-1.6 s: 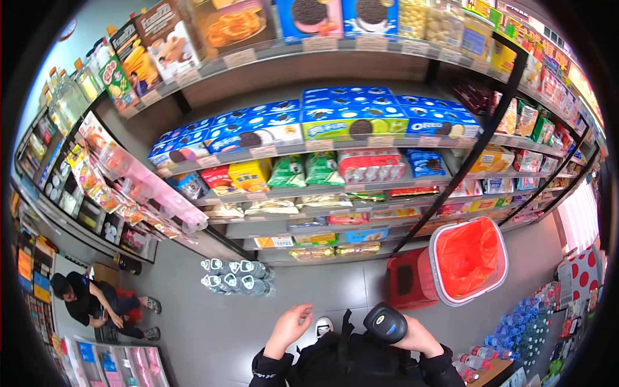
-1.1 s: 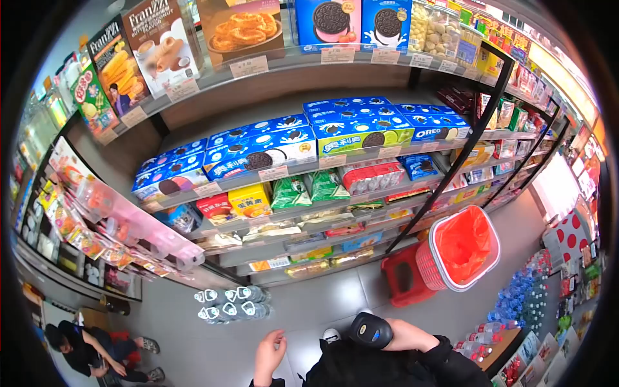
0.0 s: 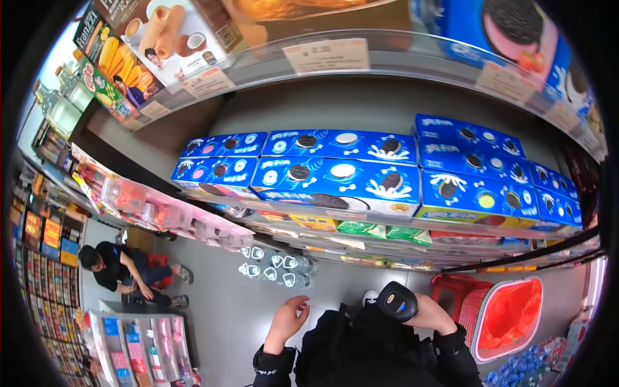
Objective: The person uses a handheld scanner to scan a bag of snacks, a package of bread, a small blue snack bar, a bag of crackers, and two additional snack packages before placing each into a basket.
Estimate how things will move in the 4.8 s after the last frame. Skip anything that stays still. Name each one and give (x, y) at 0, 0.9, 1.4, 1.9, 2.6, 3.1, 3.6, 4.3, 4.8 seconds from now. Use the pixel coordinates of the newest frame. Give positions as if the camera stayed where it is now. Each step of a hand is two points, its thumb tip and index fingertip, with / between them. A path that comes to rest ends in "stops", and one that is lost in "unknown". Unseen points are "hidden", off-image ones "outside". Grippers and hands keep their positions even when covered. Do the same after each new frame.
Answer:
black handheld barcode scanner: (397, 302) (291, 257) (278, 235) (280, 240) (302, 249) (309, 252) (312, 254) (298, 257) (291, 286)
Soda Emperor cracker bag: (272, 230) (272, 230) (272, 230) (272, 230) (271, 242) (271, 244) (271, 251) (273, 256) (273, 267)
left hand: (308, 308)/(307, 299) (259, 280)/(262, 273) (255, 276)/(258, 269) (262, 251)/(270, 246) (263, 256)/(273, 255) (253, 257)/(268, 250) (257, 258)/(266, 251) (264, 262)/(270, 253) (260, 282)/(267, 265)
right hand: (400, 320)/(400, 303) (294, 275)/(294, 256) (279, 247)/(285, 236) (281, 254)/(284, 237) (298, 265)/(303, 249) (305, 270)/(310, 253) (307, 272)/(313, 252) (294, 277)/(298, 257) (286, 302)/(291, 280)

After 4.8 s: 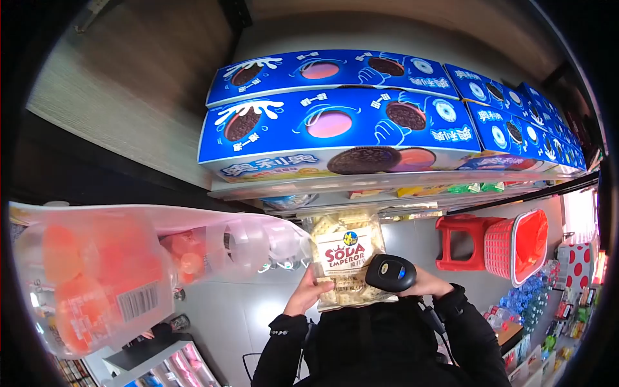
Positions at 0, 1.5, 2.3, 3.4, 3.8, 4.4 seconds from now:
black handheld barcode scanner: (391, 274) (491, 378) (494, 357) (527, 324) (550, 292) (545, 232)
Soda Emperor cracker bag: (348, 260) (482, 361) (500, 337) (517, 284) (532, 264) (522, 248)
left hand: (334, 284)/(326, 259) (485, 349)/(495, 344) (500, 332)/(507, 316) (513, 276)/(507, 264) (528, 257)/(521, 257) (518, 240)/(509, 242)
right hand: (395, 296)/(385, 267) outside/(492, 373) (487, 374)/(491, 357) (518, 335)/(529, 311) (547, 301)/(550, 285) (544, 240)/(543, 233)

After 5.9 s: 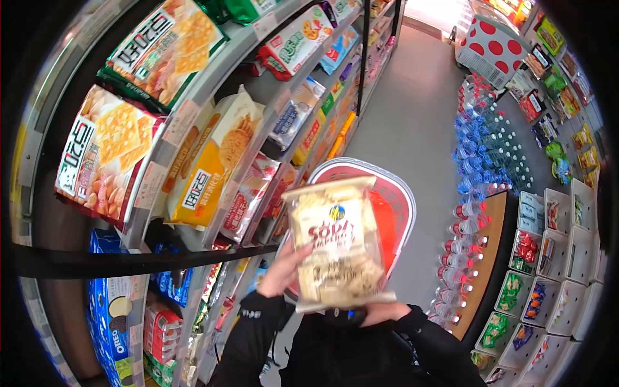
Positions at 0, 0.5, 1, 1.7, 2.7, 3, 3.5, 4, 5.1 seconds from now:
black handheld barcode scanner: (344, 315) (387, 317) (401, 311) (372, 333) outside outside (196, 380) (195, 379) outside
Soda Emperor cracker bag: (336, 245) (348, 231) (349, 230) (344, 225) stops
left hand: (311, 248)/(309, 229) (342, 229)/(341, 217) (340, 233)/(328, 219) (329, 324)/(326, 314) outside outside (190, 378)/(189, 375) (184, 376)/(181, 371) outside
right hand: (353, 323)/(339, 307) (389, 328)/(382, 301) (400, 326)/(392, 295) (376, 351)/(366, 332) outside outside (206, 385)/(199, 379) (203, 384)/(198, 376) outside

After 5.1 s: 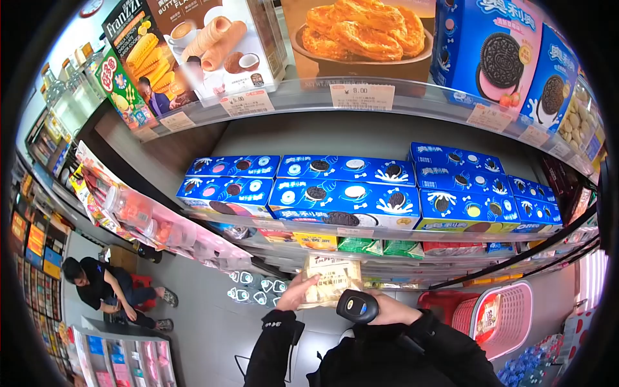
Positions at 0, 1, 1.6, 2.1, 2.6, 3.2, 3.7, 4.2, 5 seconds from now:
black handheld barcode scanner: (357, 307) (360, 379) outside outside outside outside (514, 370) (509, 339) (507, 349)
Soda Emperor cracker bag: (331, 281) (299, 361) outside (499, 385) outside (495, 368) (510, 348) (512, 317) (495, 315)
left hand: (319, 278)/(321, 271) (293, 367)/(291, 331) (375, 359)/(400, 348) (470, 360)/(480, 345) (491, 373)/(497, 353) (478, 362)/(476, 352) (501, 340)/(499, 330) (513, 313)/(510, 304) (490, 312)/(492, 300)
right hand: (364, 322)/(355, 305) outside/(347, 370) outside outside outside outside/(508, 384) (505, 382)/(514, 363) (504, 346)/(504, 340) (502, 356)/(504, 349)

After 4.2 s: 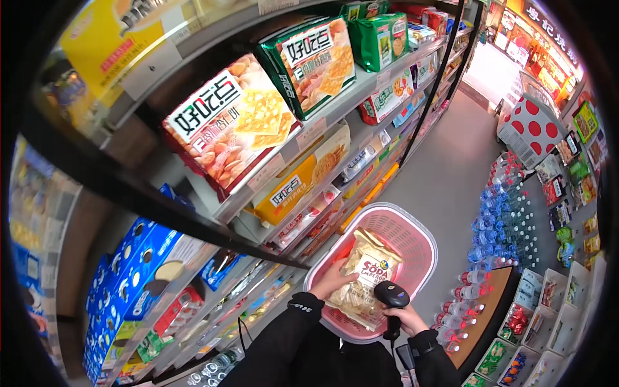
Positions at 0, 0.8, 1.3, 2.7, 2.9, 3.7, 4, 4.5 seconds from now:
black handheld barcode scanner: (391, 297) (393, 316) (395, 342) (196, 346) (200, 337) (189, 354) (189, 368) (200, 352)
Soda Emperor cracker bag: hidden hidden hidden (198, 341) (198, 341) (190, 351) (181, 361) (195, 362)
left hand: (360, 275)/(355, 260) (349, 275)/(343, 260) (336, 344)/(332, 331) (178, 350)/(176, 343) (183, 337)/(177, 329) (175, 348)/(175, 341) (167, 365)/(176, 357) (173, 362)/(186, 357)
right hand: (385, 312)/(385, 302) (384, 333)/(388, 316) (391, 363)/(392, 339) (205, 356)/(194, 342) (205, 343)/(199, 331) (199, 364)/(186, 350) (197, 379)/(185, 362) (210, 367)/(202, 352)

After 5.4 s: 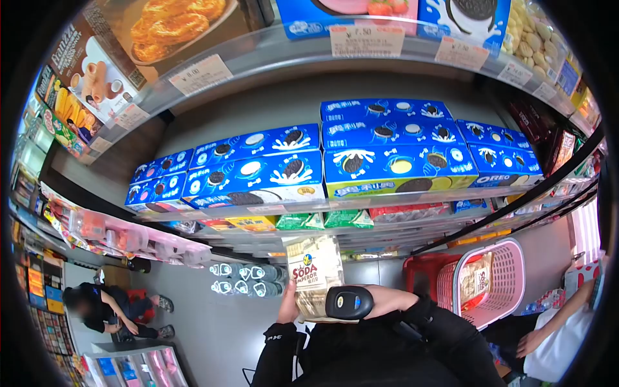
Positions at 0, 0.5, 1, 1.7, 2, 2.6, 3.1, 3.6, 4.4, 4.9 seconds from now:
black handheld barcode scanner: (348, 303) (351, 325) (379, 326) (418, 330) (426, 335) (446, 351) (465, 350) (464, 340) (507, 329) (503, 346)
Soda Emperor cracker bag: (316, 277) (313, 288) (283, 322) (314, 328) (339, 332) (371, 351) (411, 306) (443, 299) (499, 287) (494, 287)
left hand: (291, 280)/(302, 275) (294, 303)/(310, 295) (280, 315)/(305, 301) (339, 309)/(365, 293) (363, 315)/(387, 300) (390, 334)/(412, 319) (394, 297)/(398, 291) (438, 283)/(437, 283) (503, 280)/(497, 270) (496, 298)/(493, 281)
right hand: (357, 318)/(341, 295) (363, 339)/(339, 317) (391, 345)/(369, 323) (421, 350)/(413, 328) (427, 357)/(421, 340) (444, 372)/(440, 356) (455, 371)/(459, 341) (448, 351)/(465, 331) (498, 340)/(503, 327) (496, 355)/(501, 345)

